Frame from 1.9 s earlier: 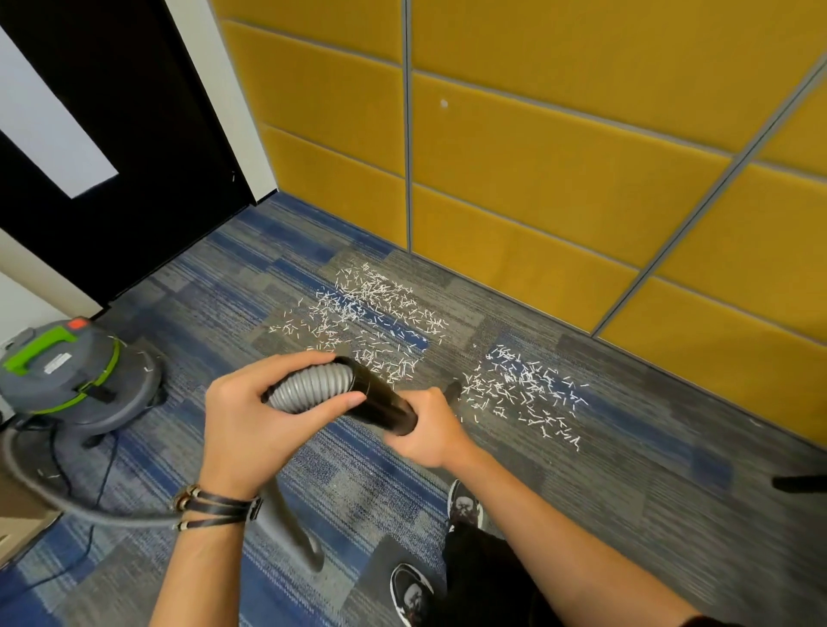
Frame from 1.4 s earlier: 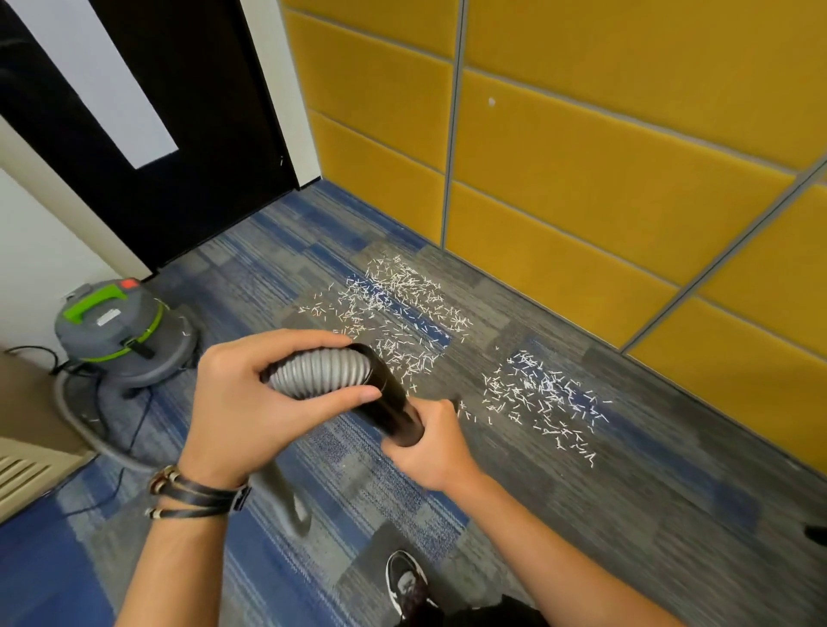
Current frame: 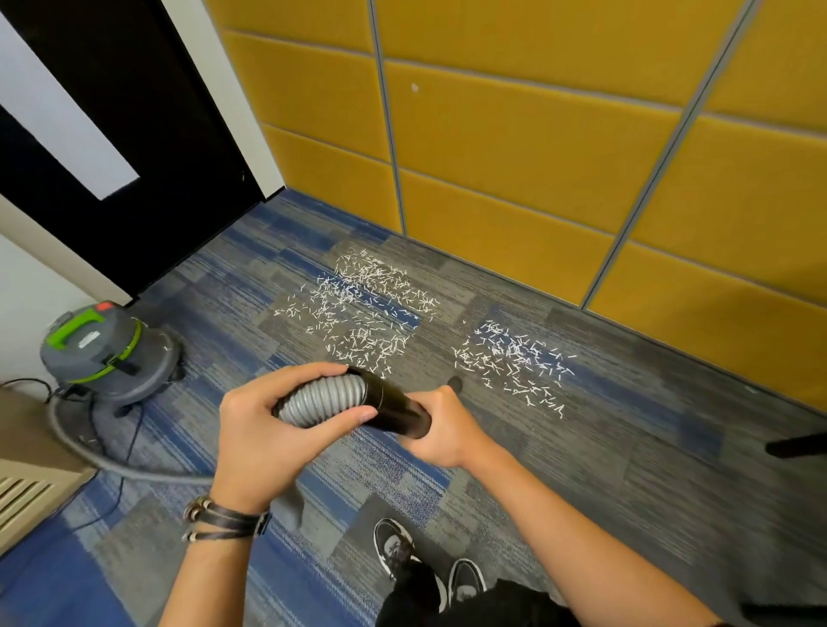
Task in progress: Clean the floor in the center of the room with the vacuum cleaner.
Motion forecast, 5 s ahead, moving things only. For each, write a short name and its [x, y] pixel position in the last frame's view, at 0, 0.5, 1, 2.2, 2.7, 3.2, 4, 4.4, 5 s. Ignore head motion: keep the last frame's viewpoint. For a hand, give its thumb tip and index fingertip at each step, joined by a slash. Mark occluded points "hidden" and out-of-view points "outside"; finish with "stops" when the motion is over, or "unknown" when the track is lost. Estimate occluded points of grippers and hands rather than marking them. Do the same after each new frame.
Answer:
black vacuum wand with gray ribbed hose: [392, 406] [436, 400] [488, 427] [460, 408] [431, 380] [338, 331] [311, 323] [321, 308] [333, 282]
left hand: [369, 408]/[346, 368] [414, 394]/[389, 356] [470, 425]/[447, 377] [431, 391]/[412, 350] [400, 363]/[387, 330] [301, 314]/[283, 284] [273, 311]/[261, 281] [278, 290]/[265, 264] [294, 262]/[283, 236]
right hand: [405, 433]/[414, 431] [444, 431]/[455, 430] [491, 457]/[504, 457] [474, 448]/[486, 448] [450, 417]/[460, 416] [360, 367]/[361, 362] [333, 353]/[332, 346] [348, 346]/[349, 339] [356, 320]/[356, 307]

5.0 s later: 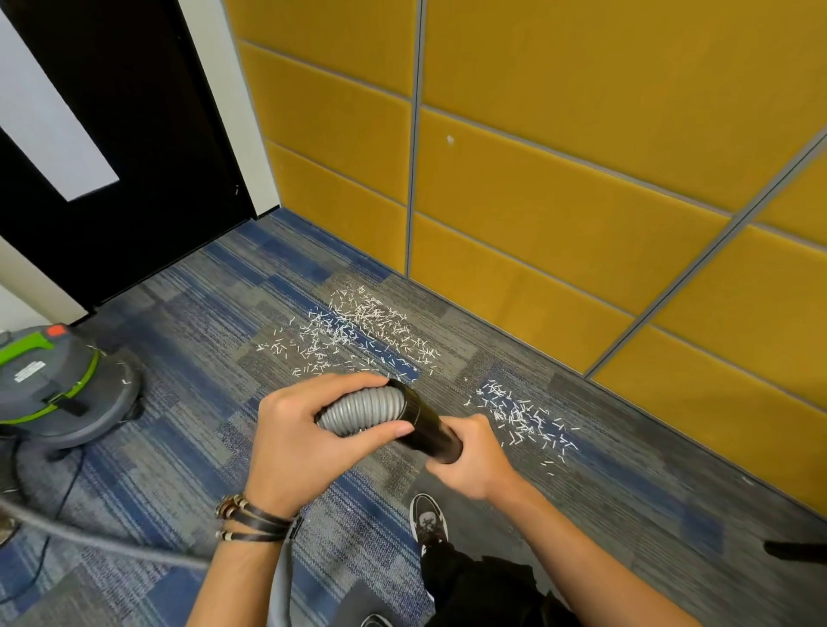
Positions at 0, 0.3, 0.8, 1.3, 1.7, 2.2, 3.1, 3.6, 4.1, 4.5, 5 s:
black vacuum wand with gray ribbed hose: [428, 428] [427, 403] [429, 376] [462, 369] [471, 355] [453, 374] [461, 460] [452, 496] [470, 457] [494, 453] [505, 434]
left hand: [405, 426]/[384, 378] [410, 398]/[391, 356] [410, 368]/[391, 332] [449, 355]/[430, 322] [464, 341]/[446, 310] [445, 363]/[427, 323] [444, 464]/[421, 411] [429, 508]/[414, 455] [449, 448]/[428, 403] [479, 452]/[462, 404] [488, 424]/[472, 381]
right hand: [430, 454]/[443, 452] [426, 430]/[436, 426] [428, 405]/[435, 399] [461, 398]/[469, 394] [467, 384]/[478, 379] [444, 407]/[457, 399] [455, 480]/[468, 482] [458, 520]/[471, 524] [475, 493]/[489, 492] [490, 478]/[503, 482] [501, 466]/[512, 463]

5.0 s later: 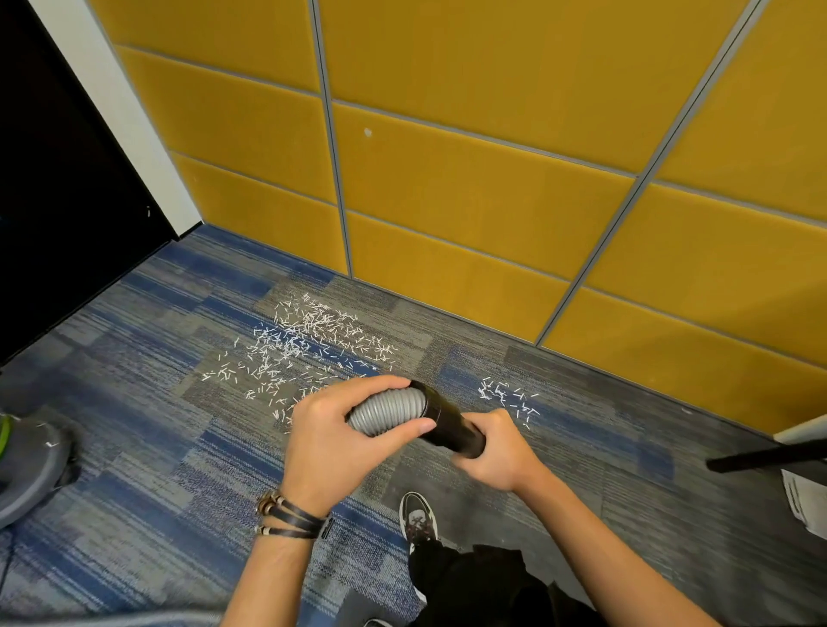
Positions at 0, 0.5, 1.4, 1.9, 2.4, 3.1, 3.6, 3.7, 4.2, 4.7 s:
black vacuum wand with gray ribbed hose: [451, 425] [450, 410] [449, 384] [436, 365] [445, 356] [487, 361] [402, 323] [367, 319] [244, 354] outside
left hand: [427, 423]/[407, 381] [426, 407]/[407, 367] [432, 372]/[415, 340] [416, 348]/[396, 315] [426, 339]/[407, 307] [470, 343]/[456, 317] [381, 299]/[364, 273] [345, 292]/[324, 266] [201, 331]/[175, 311] outside
right hand: [457, 454]/[465, 450] [460, 443]/[467, 440] [452, 415]/[458, 411] [442, 403]/[451, 399] [449, 392]/[457, 386] [487, 392]/[494, 387] [410, 365]/[419, 356] [377, 358]/[386, 349] [273, 393]/[280, 383] [85, 524]/[85, 519]

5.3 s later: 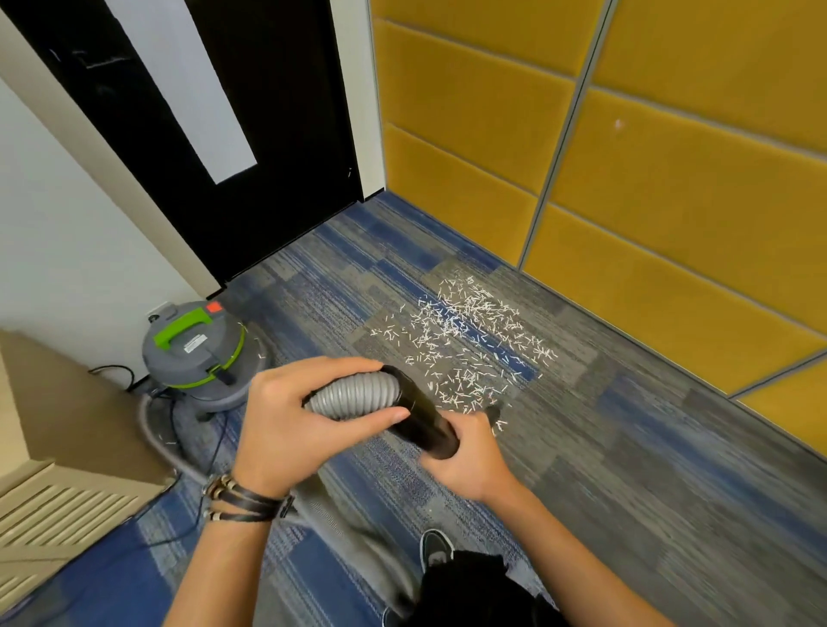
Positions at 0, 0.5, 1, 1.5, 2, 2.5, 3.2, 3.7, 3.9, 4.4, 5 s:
black vacuum wand with gray ribbed hose: [424, 418] [386, 424] [245, 506] [198, 528] [189, 515] [241, 506] [258, 474] [227, 460] [243, 477] [255, 458] [285, 454]
left hand: [399, 407]/[379, 364] [346, 411]/[333, 365] [160, 510]/[167, 455] [93, 548]/[102, 482] [89, 532]/[83, 468] [147, 527]/[159, 459] [175, 479]/[179, 430] [136, 472]/[147, 421] [151, 482]/[162, 429] [186, 461]/[185, 413] [216, 460]/[213, 409]
right hand: [429, 452]/[443, 452] [397, 455]/[410, 457] [287, 526]/[288, 526] [241, 536]/[240, 543] [235, 523]/[228, 529] [277, 517]/[275, 520] [296, 496]/[297, 493] [267, 478]/[265, 481] [282, 495]/[285, 496] [289, 477]/[285, 482] [311, 473]/[313, 474]

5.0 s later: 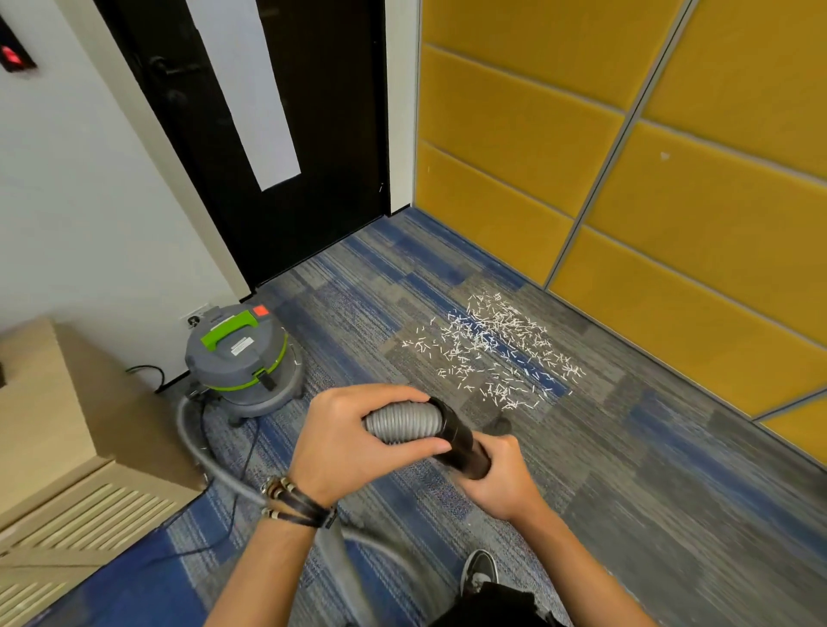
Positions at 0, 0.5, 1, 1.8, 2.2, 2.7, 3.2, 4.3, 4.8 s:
black vacuum wand with gray ribbed hose: [461, 443] [484, 410] [515, 387] [572, 369] [577, 389] [514, 357] [513, 362] [591, 320] [583, 318]
left hand: [444, 441]/[426, 394] [478, 403]/[455, 359] [518, 375]/[491, 340] [589, 353]/[562, 317] [591, 372]/[563, 337] [512, 339]/[491, 307] [512, 345]/[492, 317] [595, 292]/[575, 266] [594, 285]/[574, 257]
right hand: [453, 467]/[463, 467] [470, 437]/[481, 436] [502, 417]/[515, 413] [546, 399]/[561, 397] [553, 420]/[567, 419] [499, 385]/[505, 383] [503, 390]/[509, 385] [570, 357]/[584, 353] [555, 354]/[570, 353]

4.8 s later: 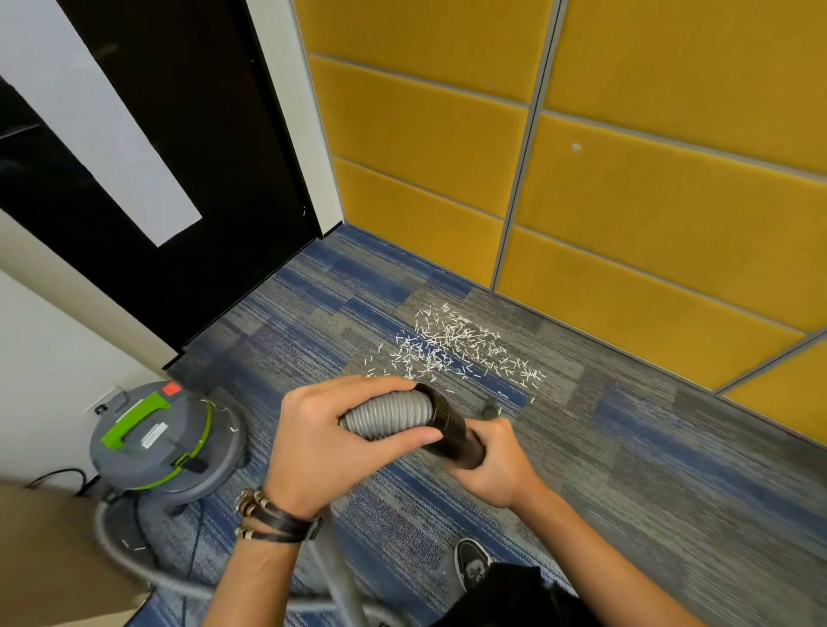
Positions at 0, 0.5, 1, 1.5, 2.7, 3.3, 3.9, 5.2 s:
black vacuum wand with gray ribbed hose: [454, 433] [443, 416] [469, 426] [488, 404] [546, 358] [558, 381] [506, 429] [274, 571]
left hand: [431, 428]/[409, 382] [426, 414]/[407, 374] [454, 426]/[432, 388] [485, 404]/[459, 365] [550, 341]/[523, 311] [562, 365]/[533, 328] [500, 431]/[470, 390] outside/[170, 580]
right hand: [446, 456]/[459, 458] [442, 440]/[448, 440] [466, 445]/[471, 445] [475, 427]/[482, 426] [531, 387]/[535, 386] [536, 411]/[552, 410] [498, 454]/[507, 453] [301, 564]/[306, 572]

